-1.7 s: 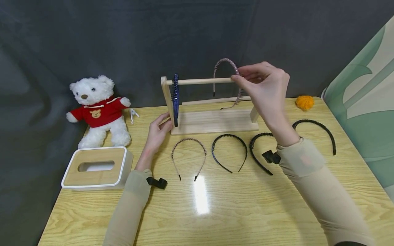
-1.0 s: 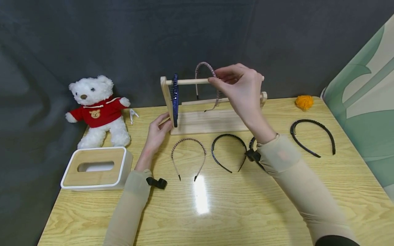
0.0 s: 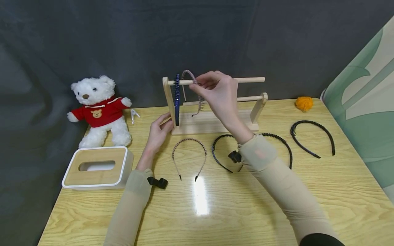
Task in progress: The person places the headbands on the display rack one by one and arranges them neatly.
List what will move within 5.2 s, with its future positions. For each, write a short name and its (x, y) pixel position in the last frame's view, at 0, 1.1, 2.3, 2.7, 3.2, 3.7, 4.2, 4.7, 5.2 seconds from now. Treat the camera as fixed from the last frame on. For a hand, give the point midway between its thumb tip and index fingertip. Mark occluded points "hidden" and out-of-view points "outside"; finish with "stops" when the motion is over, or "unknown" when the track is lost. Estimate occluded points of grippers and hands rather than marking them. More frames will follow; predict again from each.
right hand: (197, 82) (192, 84) (201, 84) (217, 86) (244, 93) (266, 95) (291, 98) (303, 103) (309, 109)

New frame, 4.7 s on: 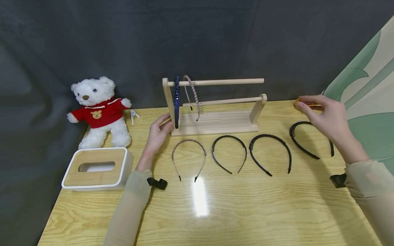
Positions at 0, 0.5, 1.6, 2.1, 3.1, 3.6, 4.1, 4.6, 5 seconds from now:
right hand: (302, 104) (308, 110) (314, 123) (314, 124) (319, 125) (323, 125) (327, 124) (330, 123) (331, 121)

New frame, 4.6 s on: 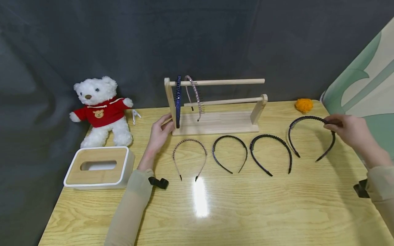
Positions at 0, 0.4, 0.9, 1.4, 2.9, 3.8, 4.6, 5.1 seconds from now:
navy toothed headband: (310, 118) (308, 114) (311, 110) (309, 108) (302, 94) (301, 82) (305, 74) (307, 68)
right hand: (330, 123) (331, 121) (335, 119) (332, 120) (320, 111) (315, 101) (316, 93) (317, 88)

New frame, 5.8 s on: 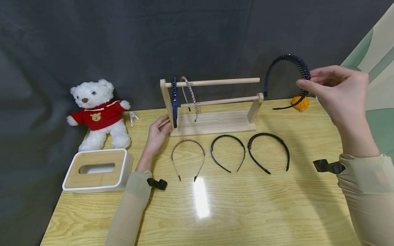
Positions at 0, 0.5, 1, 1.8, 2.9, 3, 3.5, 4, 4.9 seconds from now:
navy toothed headband: (297, 60) (291, 59) (284, 59) (268, 60) (242, 64) (240, 64) (232, 67) (222, 69) (207, 77)
right hand: (307, 81) (301, 79) (293, 80) (278, 80) (250, 82) (248, 82) (238, 84) (228, 84) (212, 89)

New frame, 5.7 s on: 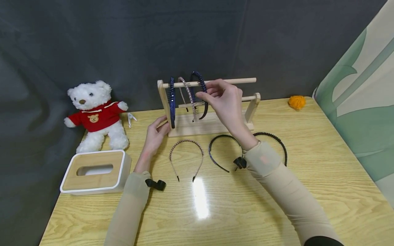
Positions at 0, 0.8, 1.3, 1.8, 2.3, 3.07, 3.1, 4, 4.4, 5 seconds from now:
right hand: (205, 90) (208, 90) (218, 93) (234, 104) (245, 110) (260, 120) (261, 121) (272, 132) (271, 134) (273, 135)

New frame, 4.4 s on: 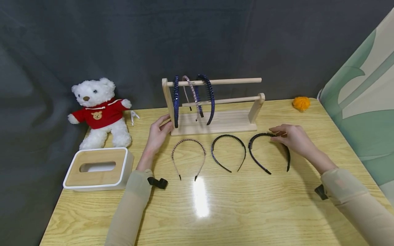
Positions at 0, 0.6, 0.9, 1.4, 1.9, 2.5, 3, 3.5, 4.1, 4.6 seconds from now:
dark purple toothed headband: (268, 135) (269, 134) (269, 134) (270, 134) (273, 133) (272, 128) (271, 126) (272, 127) (279, 123) (287, 117)
right hand: (275, 135) (276, 136) (276, 136) (277, 136) (281, 135) (283, 133) (285, 132) (286, 133) (291, 130) (296, 126)

